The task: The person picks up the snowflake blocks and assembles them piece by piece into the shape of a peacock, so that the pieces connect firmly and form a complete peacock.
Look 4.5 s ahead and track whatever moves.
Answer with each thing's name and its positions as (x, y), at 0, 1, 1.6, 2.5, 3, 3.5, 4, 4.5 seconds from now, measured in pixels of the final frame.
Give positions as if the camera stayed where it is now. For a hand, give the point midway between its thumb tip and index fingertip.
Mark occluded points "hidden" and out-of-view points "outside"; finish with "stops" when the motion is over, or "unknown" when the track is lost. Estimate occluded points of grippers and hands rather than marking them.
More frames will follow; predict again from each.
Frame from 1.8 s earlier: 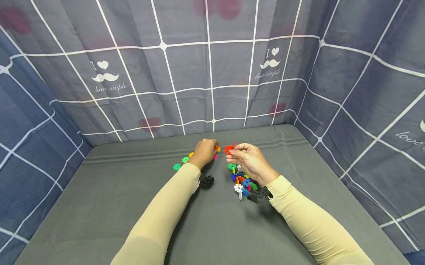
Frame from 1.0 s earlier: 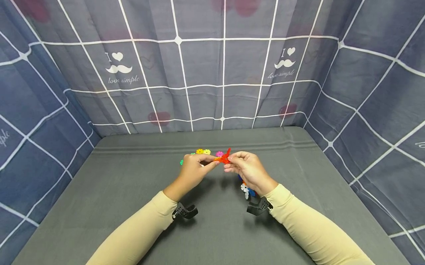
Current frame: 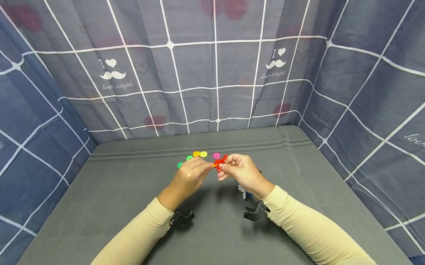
red snowflake block piece: (220, 163) (228, 162) (224, 164) (223, 169) (222, 169) (229, 164) (225, 171) (211, 167)
orange snowflake block: (215, 166) (223, 157) (222, 156) (220, 161) (220, 163) (226, 155) (218, 163) (211, 162)
white snowflake block: (199, 169) (198, 169) (215, 166) (216, 170) (214, 171) (220, 162) (216, 167) (212, 173)
left hand: (210, 167) (196, 170) (212, 170) (213, 172) (214, 174) (208, 169) (223, 174) (211, 171)
right hand: (219, 169) (224, 160) (222, 162) (221, 165) (219, 165) (226, 158) (219, 167) (223, 161)

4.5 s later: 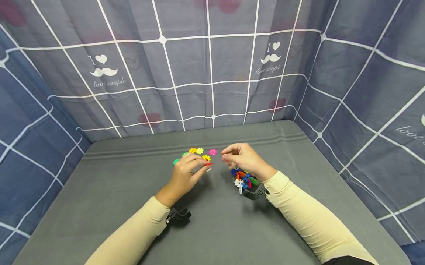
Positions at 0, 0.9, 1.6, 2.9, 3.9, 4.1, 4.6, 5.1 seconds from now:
red snowflake block piece: (207, 164) (197, 164) (202, 167) (204, 168) (208, 173) stops
white snowflake block: (209, 169) (198, 175) (205, 177) (206, 178) (205, 183) stops
pink snowflake block: (213, 152) (208, 153) (212, 165) (211, 167) (214, 173) stops
multicolored snowflake block peacock assembly: (244, 180) (244, 180) (244, 180) (243, 173) (225, 178) stops
left hand: (207, 168) (196, 168) (201, 171) (202, 172) (206, 176) stops
right hand: (219, 157) (207, 154) (210, 165) (256, 168) (231, 167) (227, 167) (223, 168) (222, 169)

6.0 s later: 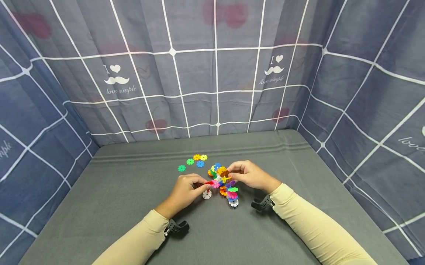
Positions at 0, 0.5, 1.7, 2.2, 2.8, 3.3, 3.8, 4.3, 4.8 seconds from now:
red snowflake block piece: (209, 183) (208, 181) (210, 181) (211, 183) (211, 184) (208, 183) (210, 181) (215, 180) (227, 177)
white snowflake block: (207, 194) (206, 192) (209, 191) (210, 192) (209, 193) (209, 192) (209, 191) (211, 189) (217, 184)
multicolored snowflake block peacock assembly: (224, 184) (223, 184) (226, 186) (227, 186) (225, 187) (224, 187) (224, 184) (228, 185) (233, 187)
left hand: (207, 188) (206, 184) (209, 185) (209, 186) (210, 188) (208, 187) (209, 186) (211, 182) (220, 191)
right hand: (226, 177) (225, 178) (224, 182) (224, 183) (224, 186) (224, 185) (224, 182) (239, 178) (245, 185)

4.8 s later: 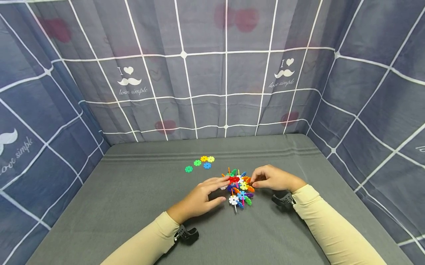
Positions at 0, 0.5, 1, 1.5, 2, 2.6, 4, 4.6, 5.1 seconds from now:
teal green snowflake block: (189, 169) (187, 170) (186, 172) (191, 171) (192, 171) (193, 171) (202, 162) (207, 166) (219, 151)
blue snowflake block: (207, 166) (207, 166) (207, 166) (207, 166) (207, 166) (212, 167) (210, 161) (211, 169) (225, 154)
left hand: (226, 193) (198, 173) (189, 172) (192, 171) (190, 170) (190, 170) (197, 165) (203, 168) (196, 156)
right hand: (252, 188) (254, 192) (256, 191) (245, 169) (213, 161) (209, 168) (207, 160) (209, 168) (222, 152)

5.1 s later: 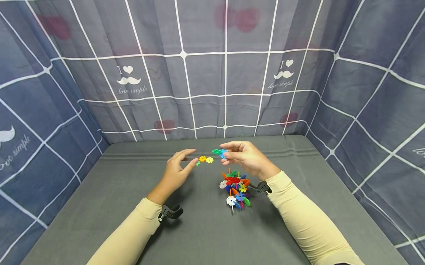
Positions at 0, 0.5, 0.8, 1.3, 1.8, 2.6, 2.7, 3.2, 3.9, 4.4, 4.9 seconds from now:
teal green snowflake block: (217, 152) (224, 150) (221, 152) (225, 151) (223, 149) (225, 152) (227, 156) (234, 154) hidden hidden hidden
light green snowflake block: (198, 163) (197, 163) (197, 162) (203, 155) (211, 157) (213, 160) (213, 161) (220, 155) (222, 154) (221, 151) (219, 153)
orange snowflake block: (203, 159) (203, 159) (203, 159) hidden hidden hidden hidden (203, 159) (207, 160) (217, 161) (216, 162)
left hand: (194, 156) (194, 165) (195, 164) (203, 157) (210, 160) (213, 162) (214, 162) (201, 161) (205, 164) (215, 164) (215, 164)

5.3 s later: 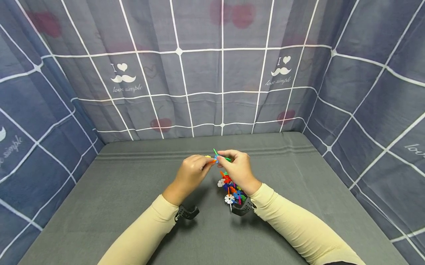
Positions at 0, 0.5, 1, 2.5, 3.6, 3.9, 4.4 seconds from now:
teal green snowflake block: (228, 159) (224, 156) (219, 156) (197, 147) (203, 149) stops
blue snowflake block: (216, 158) (213, 155) (213, 157) (197, 154) hidden hidden hidden
orange snowflake block: (212, 162) (209, 159) (207, 160) (195, 160) (199, 162) stops
yellow snowflake block: (208, 156) (208, 156) (208, 156) (208, 156) (211, 148) (211, 147) (209, 151)
left hand: (212, 163) (209, 159) (208, 159) (194, 149) (198, 151) stops
right hand: (216, 156) (212, 154) (215, 159) (205, 159) (210, 148) (211, 147) (209, 150)

